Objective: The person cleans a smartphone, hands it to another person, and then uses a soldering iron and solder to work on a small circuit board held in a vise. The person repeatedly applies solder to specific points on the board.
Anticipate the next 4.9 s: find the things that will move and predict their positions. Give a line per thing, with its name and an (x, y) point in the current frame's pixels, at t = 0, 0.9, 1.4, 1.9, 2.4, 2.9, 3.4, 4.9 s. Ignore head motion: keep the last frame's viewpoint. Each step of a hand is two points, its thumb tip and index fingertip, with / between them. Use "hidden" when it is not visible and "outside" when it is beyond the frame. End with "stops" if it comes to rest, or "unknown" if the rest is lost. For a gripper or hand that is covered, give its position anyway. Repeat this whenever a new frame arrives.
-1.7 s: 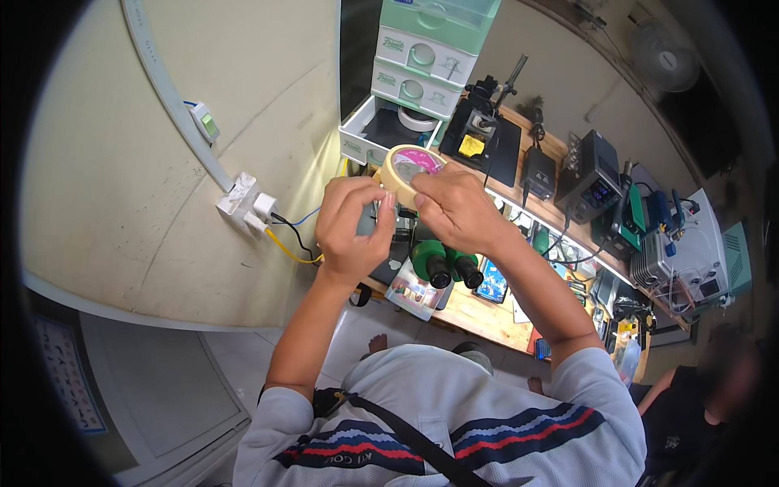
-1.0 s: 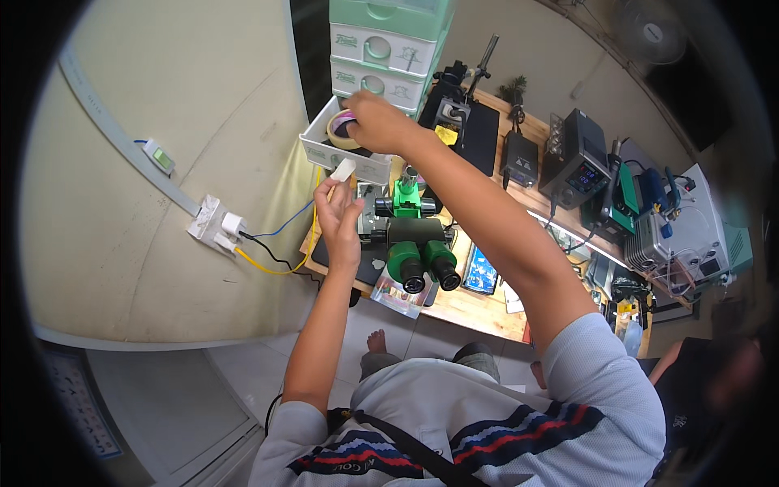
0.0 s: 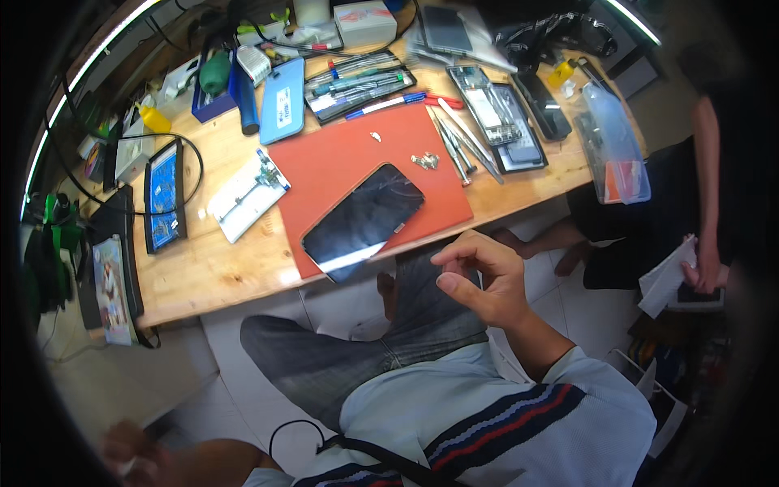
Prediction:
strip of masking tape: hidden (453, 268) (377, 276) (346, 267) (348, 268) (347, 268) (334, 260) hidden
black smartphone with loose screen: (363, 222) (368, 220) (350, 232) (343, 224) (346, 222) (347, 221) (351, 220) (386, 202)
right hand: (432, 285)/(430, 259) (464, 268)/(463, 271) (388, 274)/(392, 280) (357, 261)/(356, 270) (367, 278)/(371, 268) (358, 317)/(348, 265) (360, 296)/(333, 264) (380, 279)/(370, 286)

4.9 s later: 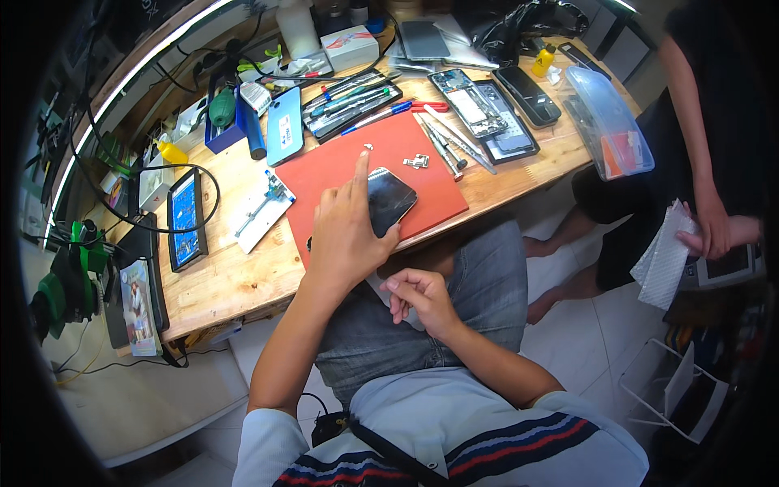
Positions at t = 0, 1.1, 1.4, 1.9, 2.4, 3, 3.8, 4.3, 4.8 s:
black smartphone with loose screen: (382, 202) (586, 211) (644, 214) (643, 188) (561, 186) (543, 175) (544, 170) (568, 156) (611, 174)
left hand: (391, 229)/(363, 153) (433, 291)/(409, 218) (347, 301)/(341, 260) (306, 312)/(306, 294) (468, 278)/(460, 225) (540, 215)/(534, 152) (543, 146)/(527, 136) (570, 189)/(558, 143) (565, 213)/(563, 166)
right hand: (390, 281)/(382, 289) (622, 232)/(586, 190) (671, 230)/(654, 190) (667, 207)/(640, 166) (602, 199)/(557, 165) (576, 198)/(531, 167) (544, 210)/(539, 161) (605, 182)/(554, 148) (639, 196)/(615, 154)

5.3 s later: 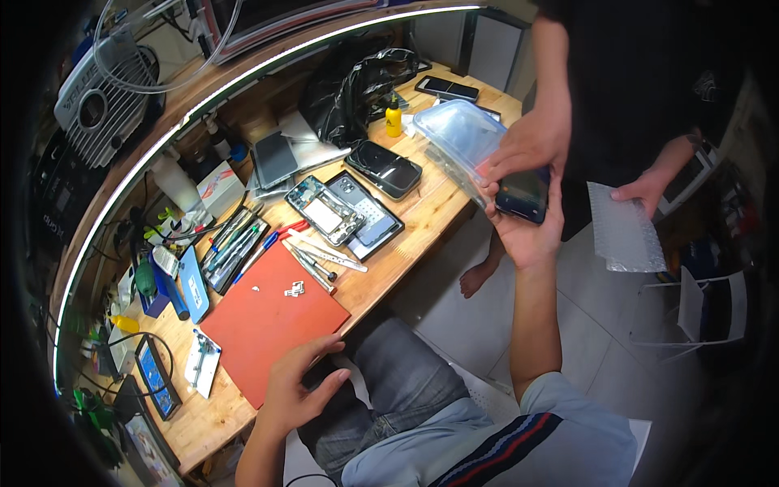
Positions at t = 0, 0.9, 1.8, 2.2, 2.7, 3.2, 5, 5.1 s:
black smartphone with loose screen: (523, 192) (570, 46) stops
clear plastic box with blue lid: (460, 141) (477, 154) (508, 252) (543, 228) (540, 238) (507, 272) (458, 328) (458, 328)
left hand: (348, 374)/(337, 334) (331, 390)/(316, 352) (346, 433)/(345, 415) (321, 419)/(317, 404) (314, 450)/(311, 452) outside (315, 410)/(305, 423) (308, 410)/(300, 424)
right hand: (560, 175)/(513, 159) (519, 170)/(508, 171) (574, 278)/(561, 253) (590, 258)/(562, 249) (587, 271)/(564, 261) (541, 292)/(533, 288) (454, 224)/(457, 213) (421, 200)/(438, 170)

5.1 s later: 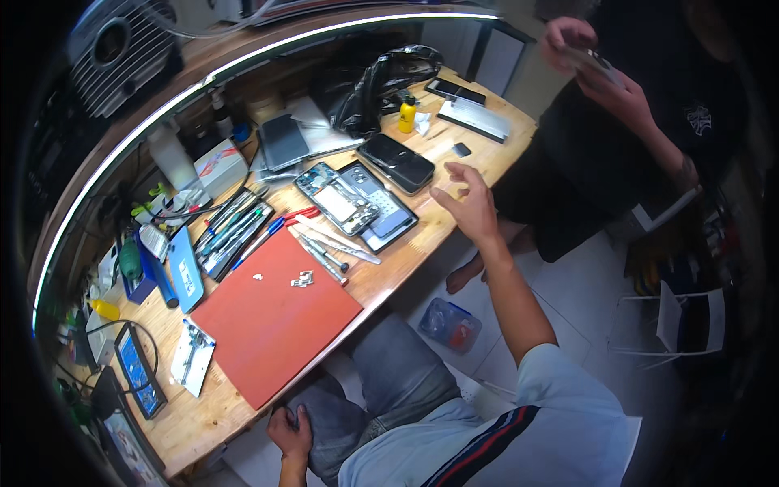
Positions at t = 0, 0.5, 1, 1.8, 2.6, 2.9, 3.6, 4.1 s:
silver vise with small circuit board: (192, 357) (192, 357) (195, 351) (234, 336) (237, 332) (234, 338) stops
left hand: (300, 405)/(292, 420) (318, 419)/(304, 427) (216, 376)/(169, 338) (258, 374)/(221, 320) (280, 361)/(257, 326) (277, 371)/(257, 342) (239, 379)/(215, 366) (239, 370)/(222, 362)
right hand: (432, 192)/(449, 165) (428, 162)/(444, 136) (341, 238)/(336, 224) (316, 286)/(308, 270) (312, 322)/(304, 312) (310, 319)/(305, 311) (311, 293)/(315, 292) (104, 311)/(106, 300)

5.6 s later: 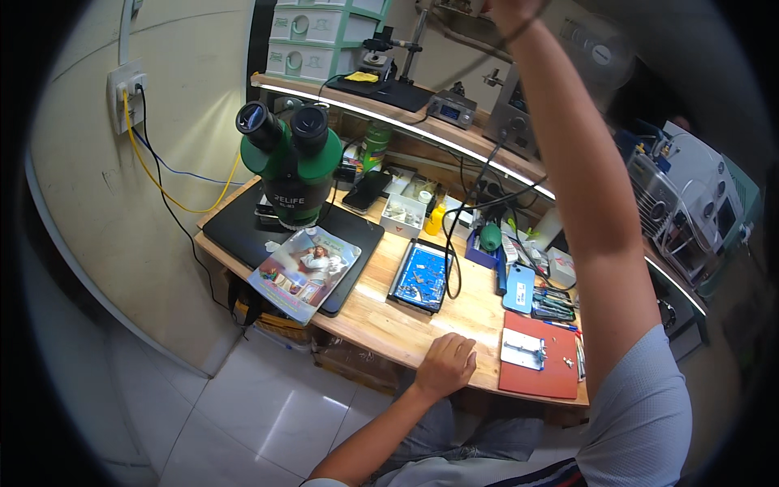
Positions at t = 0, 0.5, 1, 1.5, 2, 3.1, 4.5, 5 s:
black soldering iron: hidden hidden (568, 402) (518, 378) (503, 325) (533, 287) (595, 332) (575, 336)
left hand: (474, 354)/(473, 341) (478, 334)/(498, 289) (507, 410)/(495, 398) (411, 453)/(393, 452) (231, 160)/(231, 140) outside outside (229, 9)/(233, 24)

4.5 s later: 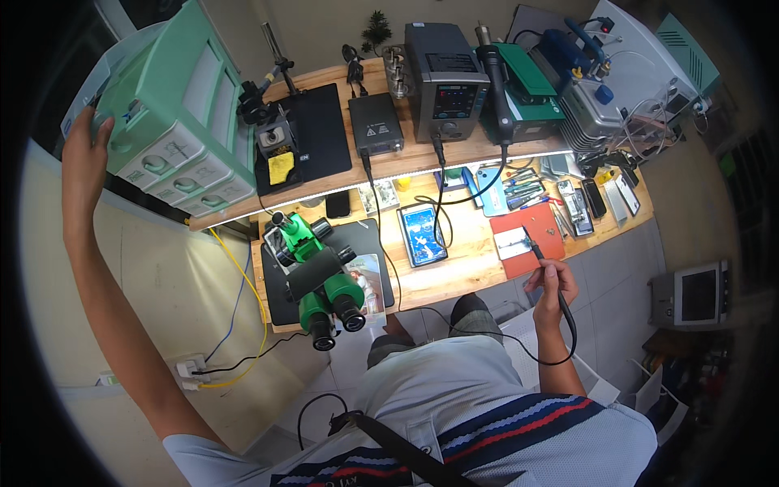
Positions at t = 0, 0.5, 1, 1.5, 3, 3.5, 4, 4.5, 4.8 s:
black soldering iron: (549, 275) (545, 237) (551, 252) (541, 249) (552, 255) (552, 252) (551, 247) stops
small round teal spool: hidden (299, 396) (498, 284) hidden (477, 256) stops
left hand: (102, 120)/(87, 111) (312, 395)/(283, 371) (500, 268)/(505, 276) (465, 245)/(458, 238) (351, 132)/(330, 113) (359, 133)/(332, 113) (458, 203)/(450, 172) (494, 202)/(484, 172) (489, 195)/(475, 177)
right hand: (550, 267)/(541, 263) (555, 240)/(542, 238) (551, 253)/(545, 250) (541, 247)/(535, 243) (559, 262)/(554, 258) (557, 261)/(553, 255) (553, 250)/(550, 243) stops

